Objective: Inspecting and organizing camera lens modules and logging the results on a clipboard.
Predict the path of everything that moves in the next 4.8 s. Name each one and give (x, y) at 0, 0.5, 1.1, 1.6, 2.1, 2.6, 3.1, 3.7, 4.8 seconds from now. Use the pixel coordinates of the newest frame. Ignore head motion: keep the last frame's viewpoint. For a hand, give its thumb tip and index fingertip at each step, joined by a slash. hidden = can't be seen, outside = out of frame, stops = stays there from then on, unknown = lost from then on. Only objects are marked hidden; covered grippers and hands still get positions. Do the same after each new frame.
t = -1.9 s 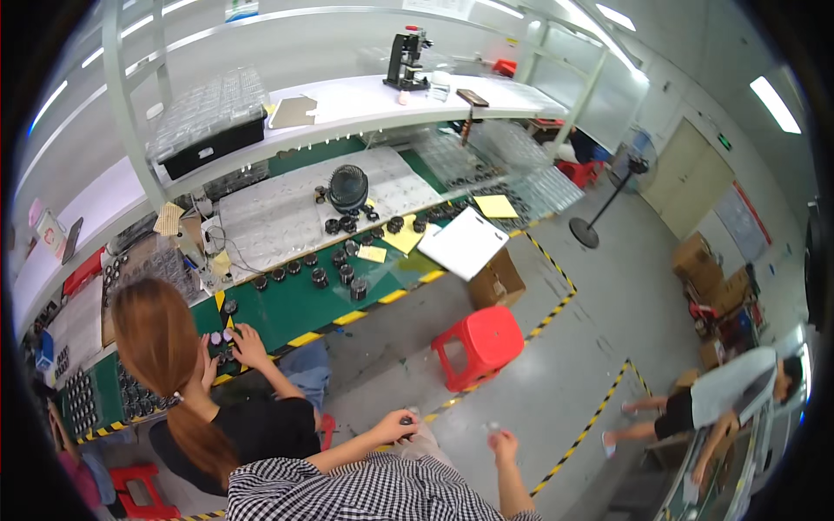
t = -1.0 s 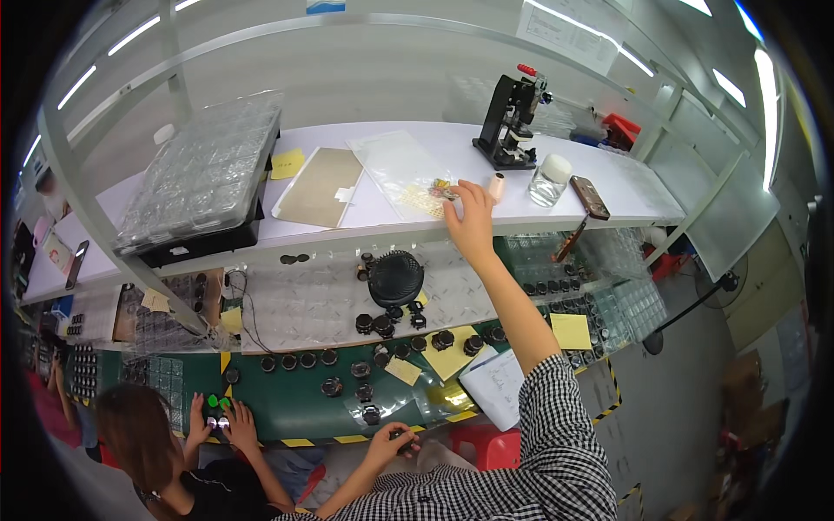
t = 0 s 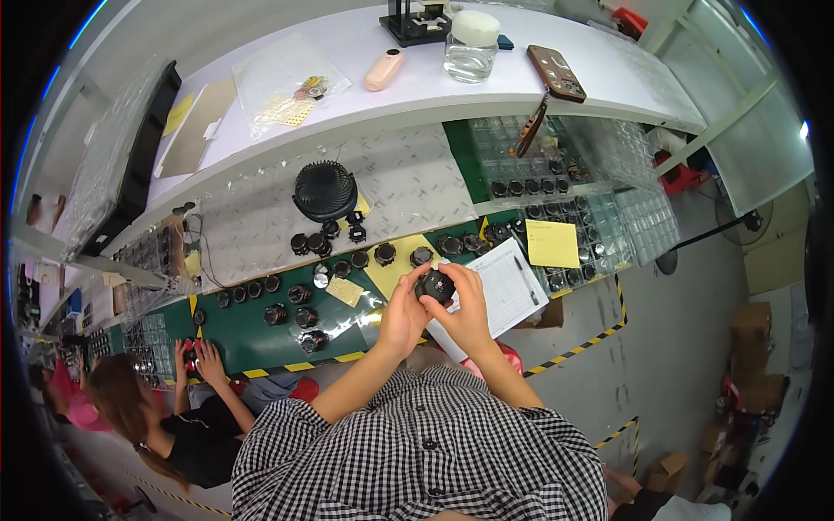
black round watch case: (435, 287) (433, 318) (380, 327) (332, 416) (343, 390) (340, 400) (339, 408) (346, 412) (334, 406)
clear plastic tray of watch cases: (526, 172) (526, 172) (526, 172) (525, 180) (528, 182) (506, 174) (484, 168) (449, 176) (404, 195)
left hand: (401, 276)/(429, 266) (417, 320)/(414, 307) (376, 336)/(378, 330) (317, 396)/(314, 392) (339, 403)/(339, 402) (342, 405)/(333, 403) (345, 411)/(337, 409) (356, 416)/(348, 414) (348, 407)/(341, 403)
right hand: (426, 302)/(441, 270) (421, 329)/(425, 305) (446, 272)/(448, 262) (526, 201)/(520, 213) (519, 197)/(515, 212) (508, 190)/(497, 201) (481, 183)/(469, 193) (451, 196)/(440, 207) (406, 213)/(416, 224)

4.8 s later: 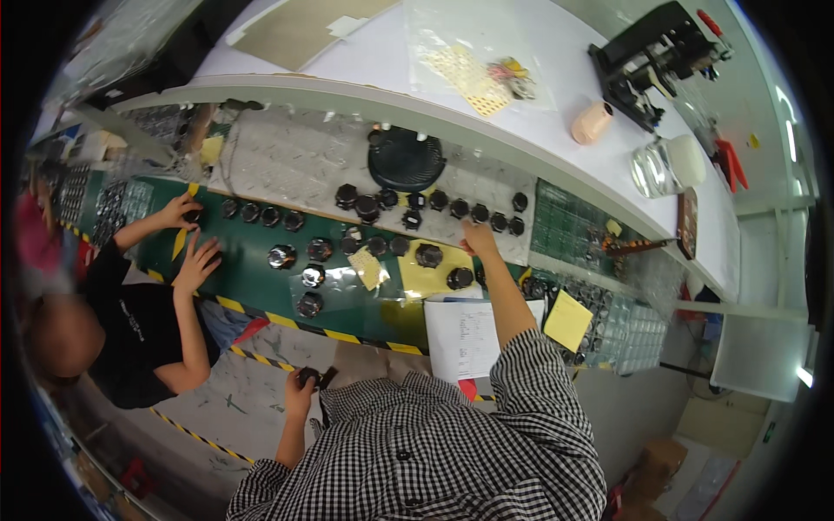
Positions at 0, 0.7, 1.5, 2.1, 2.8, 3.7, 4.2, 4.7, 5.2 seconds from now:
black round watch case: (308, 378) (384, 335) (560, 266) (553, 266) (541, 265) stops
smartwatch with lit screen: hidden (260, 258) (260, 258) (260, 258) (297, 265) (340, 296) (343, 303) (333, 300) (328, 307)
left hand: (313, 374)/(306, 364) (395, 337)/(378, 313) (309, 396)/(310, 393) (326, 404)/(325, 404) (305, 401)/(309, 396) (299, 387)/(301, 383) (300, 390)/(301, 385) (302, 394)/(303, 389) (318, 357)/(287, 317)
right hand: (471, 220)/(472, 235) (381, 352)/(376, 324) (540, 265)/(556, 252) (536, 255)/(549, 244) (275, 267)/(280, 257) (335, 298)/(328, 272) (340, 295)/(330, 278) (327, 317)/(320, 274) (333, 305)/(322, 279)

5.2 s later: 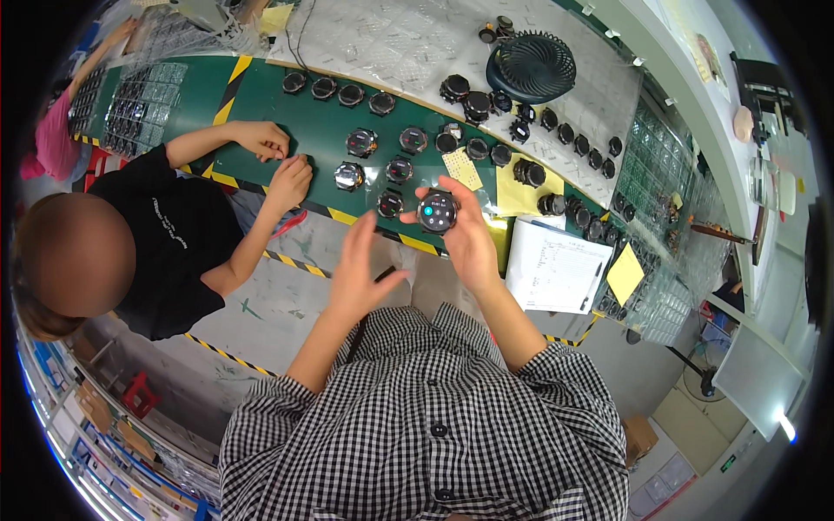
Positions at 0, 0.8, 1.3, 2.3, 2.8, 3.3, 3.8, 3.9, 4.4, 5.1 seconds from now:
smartwatch with lit screen: (437, 212) (437, 219) (437, 213) (452, 225) (453, 228) (455, 236) (452, 233) stops
left hand: (399, 272)/(368, 221) (454, 240)/(436, 197) (448, 236)/(431, 193) (459, 243)/(451, 203) (462, 253)/(455, 205) (470, 264)/(461, 215) (466, 257)/(463, 214) (464, 253)/(464, 212) stops
right hand: (460, 211)/(439, 177) (461, 228)/(468, 214) (460, 237)/(467, 234) (460, 235)/(458, 205) (483, 220)/(462, 207) (489, 225)/(461, 220) (482, 224)/(461, 217) (466, 230)/(463, 213) (468, 242)/(468, 212) (469, 237)/(468, 212)

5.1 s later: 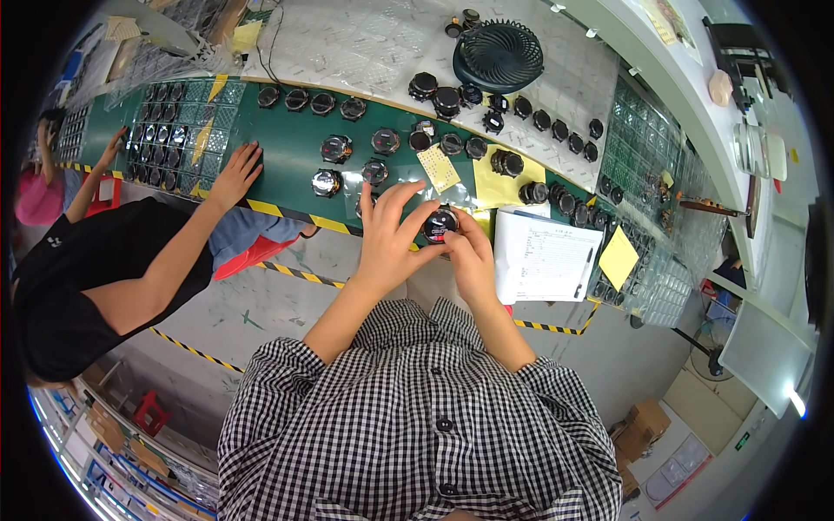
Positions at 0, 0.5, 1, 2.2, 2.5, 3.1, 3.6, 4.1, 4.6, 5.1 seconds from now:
smartwatch with lit screen: (439, 225) (439, 225) (442, 221) (438, 227) (438, 227) (432, 222) (436, 198) stops
left hand: (442, 243)/(433, 204) (440, 245)/(434, 206) (437, 236)/(433, 202) (440, 245)/(432, 208) (441, 243)/(432, 207) (438, 241)/(430, 205) (440, 218)/(439, 188) (419, 250)/(418, 217) (356, 291)/(351, 268) (325, 287)/(324, 277)
right hand: (443, 232)/(442, 208) (441, 234)/(438, 207) (434, 236)/(442, 207) (440, 229)/(439, 212) (440, 228)/(439, 213) (448, 223)/(444, 213) (474, 242)/(465, 240) (462, 212)/(462, 205) (440, 196)/(444, 191) (442, 290)/(445, 284)

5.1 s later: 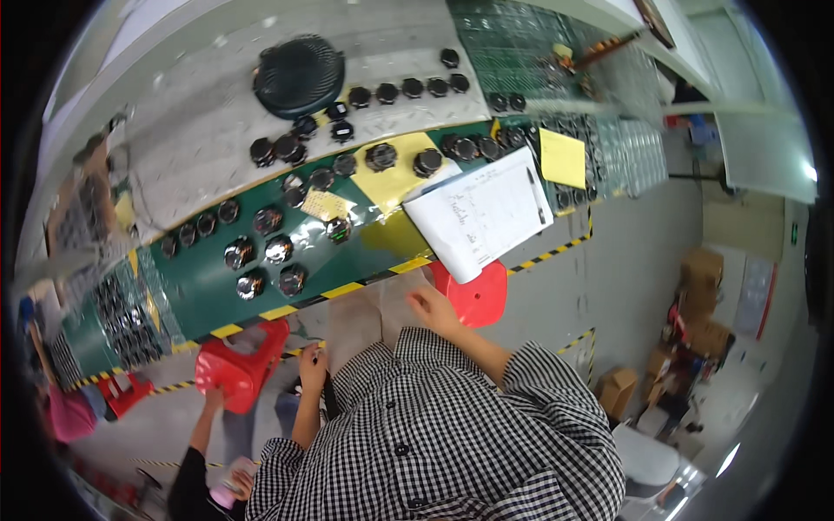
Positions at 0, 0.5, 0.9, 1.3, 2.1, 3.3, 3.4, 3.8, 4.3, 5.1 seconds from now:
blue clipboard with log sheets: (480, 212) (480, 212) (492, 207) (478, 211) (483, 241) (633, 287) (669, 299) (699, 248) (589, 260) (443, 208)
left hand: (321, 354)/(316, 345) (295, 334)/(302, 340) (409, 267)/(403, 260) (449, 245)/(433, 254) (450, 270)/(441, 261) (451, 246)/(469, 201) (410, 215)/(464, 181) (458, 314)/(469, 225) (337, 378)/(305, 303) (307, 320)/(273, 256)
right hand: (411, 301)/(411, 294) (471, 305)/(466, 309) (535, 218)/(544, 209) (533, 210)/(536, 202) (546, 209)/(546, 204) (708, 324)/(712, 296) (731, 347)/(737, 318) (755, 304)/(755, 265) (677, 253)/(665, 219) (574, 175)/(550, 156)

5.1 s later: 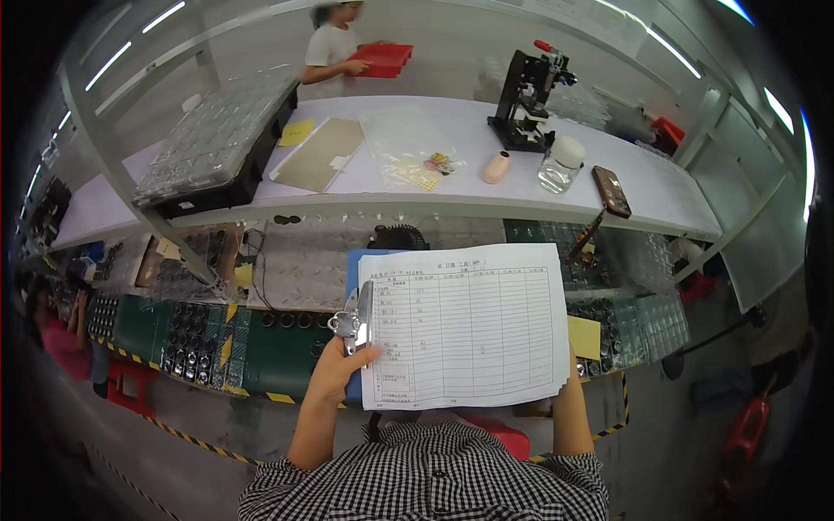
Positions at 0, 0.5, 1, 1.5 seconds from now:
blue clipboard with log sheets: (456, 326) (402, 266) (398, 140) (331, 161)
left hand: (375, 348)/(367, 322) (259, 325)/(294, 302) (312, 398)/(335, 385) (321, 399)/(342, 391)
right hand: (550, 324)/(537, 316) (514, 278)/(498, 267) (389, 170)/(404, 150) (396, 186)/(392, 185)

